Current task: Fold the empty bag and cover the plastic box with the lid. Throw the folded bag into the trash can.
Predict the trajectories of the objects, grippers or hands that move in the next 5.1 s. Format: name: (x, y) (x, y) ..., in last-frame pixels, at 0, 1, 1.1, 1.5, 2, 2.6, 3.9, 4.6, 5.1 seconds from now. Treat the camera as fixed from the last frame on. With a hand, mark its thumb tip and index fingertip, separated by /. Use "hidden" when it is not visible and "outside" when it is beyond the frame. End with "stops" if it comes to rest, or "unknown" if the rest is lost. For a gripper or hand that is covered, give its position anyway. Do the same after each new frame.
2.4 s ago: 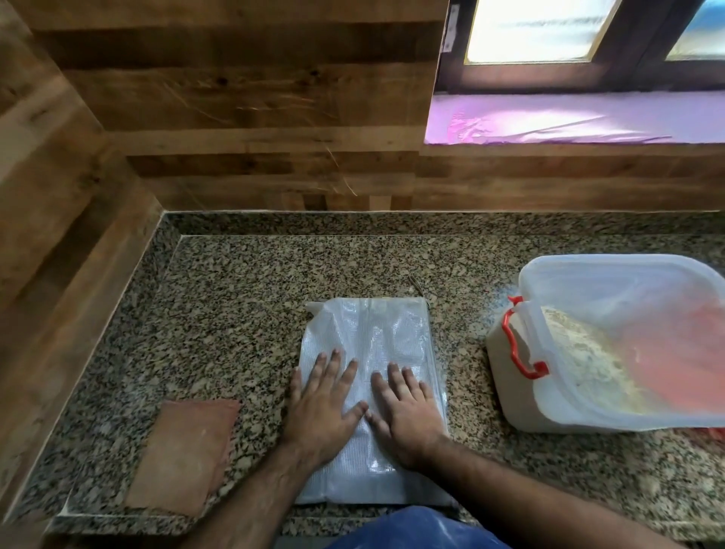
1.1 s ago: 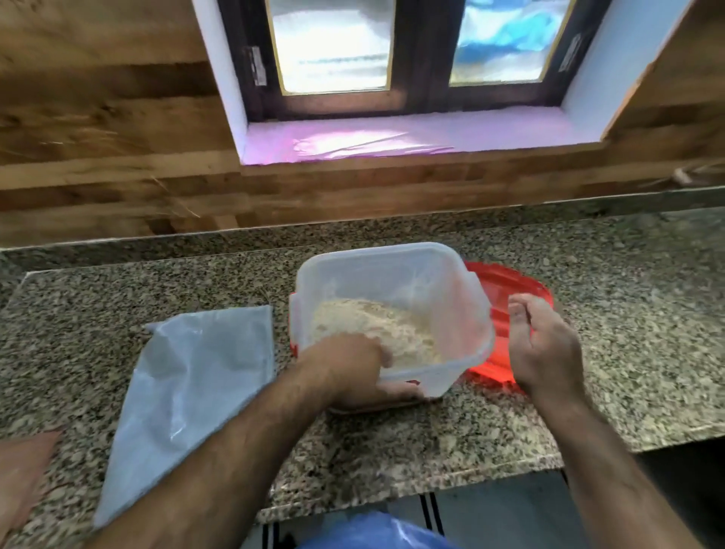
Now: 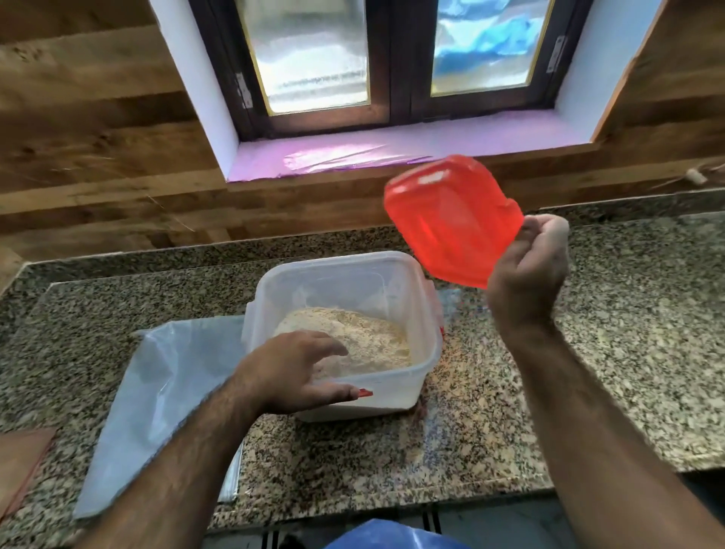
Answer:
translucent plastic box of flour: (346, 334) (342, 391) (342, 391) (342, 391) (342, 391) (342, 391) (347, 264) (351, 253) (351, 253)
red plastic lid: (453, 221) (345, 297) (345, 303) (345, 317) (346, 314) (344, 308) (352, 201) (342, 205) (342, 205)
left hand: (360, 389)/(351, 344) (277, 288)/(269, 298) (281, 293)/(268, 299) (281, 302)/(274, 324) (299, 309)/(291, 323) (326, 311)/(286, 286) (325, 248)/(305, 214) (137, 413)/(127, 409) (115, 432)/(101, 420)
right hand: (538, 226)/(529, 230) (412, 266)/(430, 279) (412, 276)/(431, 287) (405, 294)/(426, 306) (392, 318)/(406, 316) (359, 315)/(404, 283) (339, 253)/(370, 216) (222, 394)/(249, 380) (240, 391)/(230, 383)

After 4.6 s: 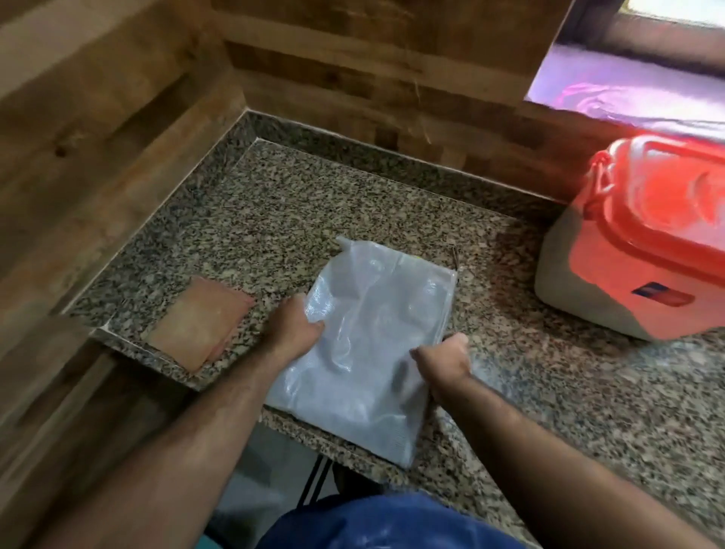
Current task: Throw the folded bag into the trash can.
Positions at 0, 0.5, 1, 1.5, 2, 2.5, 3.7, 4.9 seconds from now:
empty white plastic bag: (365, 345) (368, 341) (371, 339) (362, 371) (368, 376) (373, 319) outside outside
left hand: (326, 326)/(313, 313) (298, 330)/(296, 318) (308, 324)/(308, 319) (308, 306)/(320, 309) (367, 352)/(370, 331) (347, 307)/(346, 285) outside outside
right hand: (411, 352)/(437, 347) (430, 357)/(424, 345) (439, 346)/(431, 330) (436, 384)/(422, 374) (429, 363)/(413, 354) (453, 313)/(436, 313) outside outside

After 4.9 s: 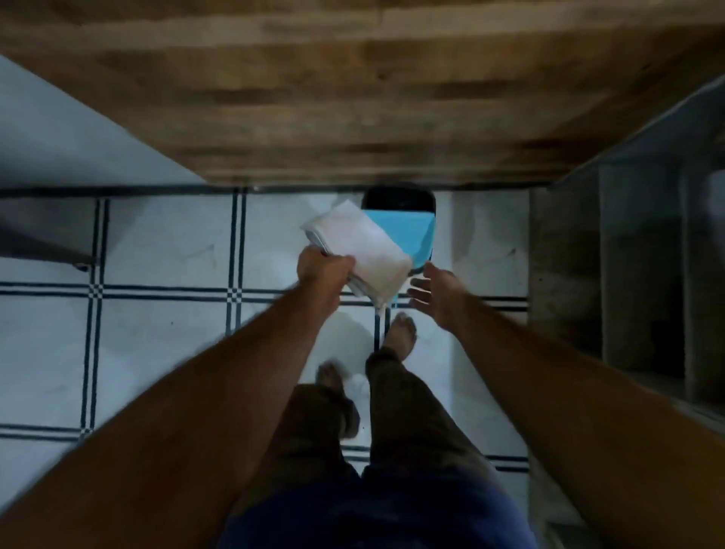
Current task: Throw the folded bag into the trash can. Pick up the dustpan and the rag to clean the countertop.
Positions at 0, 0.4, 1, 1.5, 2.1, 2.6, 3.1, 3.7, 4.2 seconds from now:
empty white plastic bag: (360, 251) (350, 262) (357, 246) (372, 241) (389, 236) (389, 236) (389, 236) hidden hidden
blue dustpan: (406, 234) (406, 234) (439, 228) (486, 229) (478, 245) (542, 254) outside outside outside
left hand: (360, 263)/(342, 254) (347, 259)/(336, 255) (344, 243)/(340, 236) unknown
right hand: (423, 268)/(414, 279) (401, 288)/(404, 292) (423, 255)/(426, 266) (452, 252)/(451, 262) (446, 266)/(447, 274) (499, 293)/(499, 302) outside outside outside

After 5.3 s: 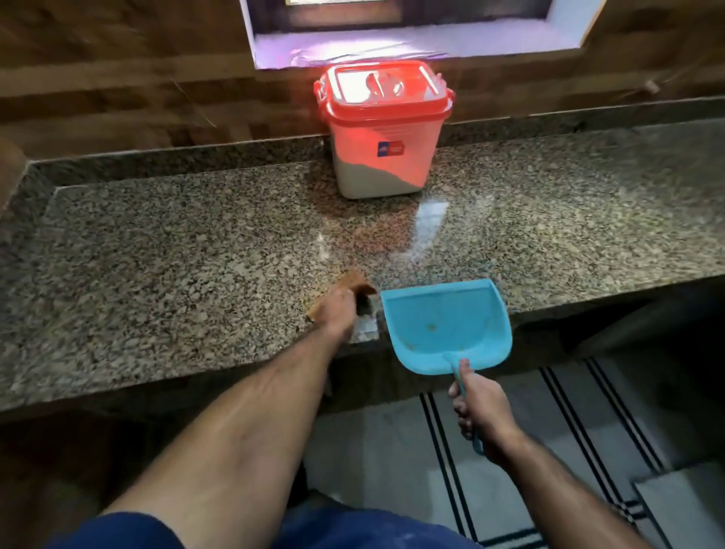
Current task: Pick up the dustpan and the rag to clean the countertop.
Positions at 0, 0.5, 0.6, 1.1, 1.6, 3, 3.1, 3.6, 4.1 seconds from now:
blue dustpan: (446, 327) (413, 404) (404, 413) (383, 395) (401, 379) (463, 371) (477, 369) (491, 351) (494, 345)
orange-brown rag: (346, 292) (285, 303) (258, 297) (265, 328) (329, 253) (459, 301) (479, 274) (514, 274) (507, 304)
left hand: (347, 290)/(349, 290) (264, 298)/(276, 293) (243, 297)/(257, 296) (282, 331)/(286, 330) (325, 265)/(328, 270) (453, 291)/(465, 294) (458, 260)/(468, 260) (518, 262)/(510, 273) (495, 299)/(499, 306)
right hand: (462, 356)/(453, 392) (432, 429)/(429, 472) (425, 436)/(424, 480) (402, 412)/(404, 452) (418, 396)/(417, 433) (470, 386)/(470, 420) (487, 385)/(487, 419) (495, 368)/(494, 397) (502, 356)/(499, 384)

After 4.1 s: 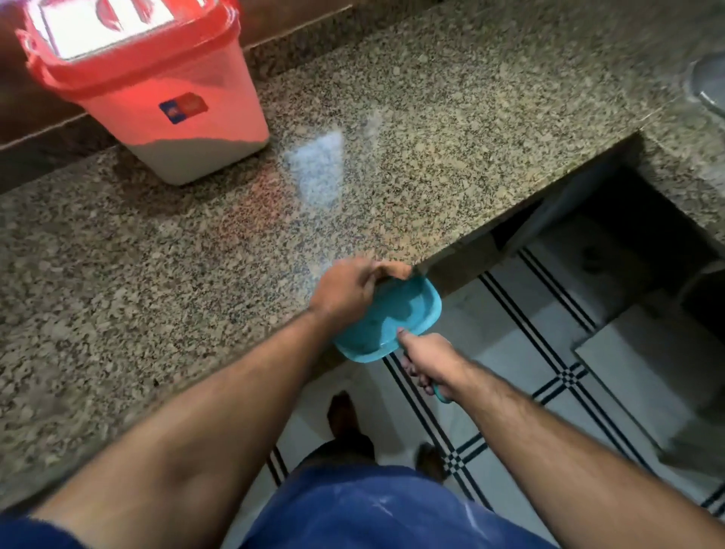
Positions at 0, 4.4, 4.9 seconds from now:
blue dustpan: (391, 317) outside outside
orange-brown rag: (387, 272) outside outside
left hand: (374, 268)/(382, 274) outside outside
right hand: (402, 327)/(404, 360) outside outside

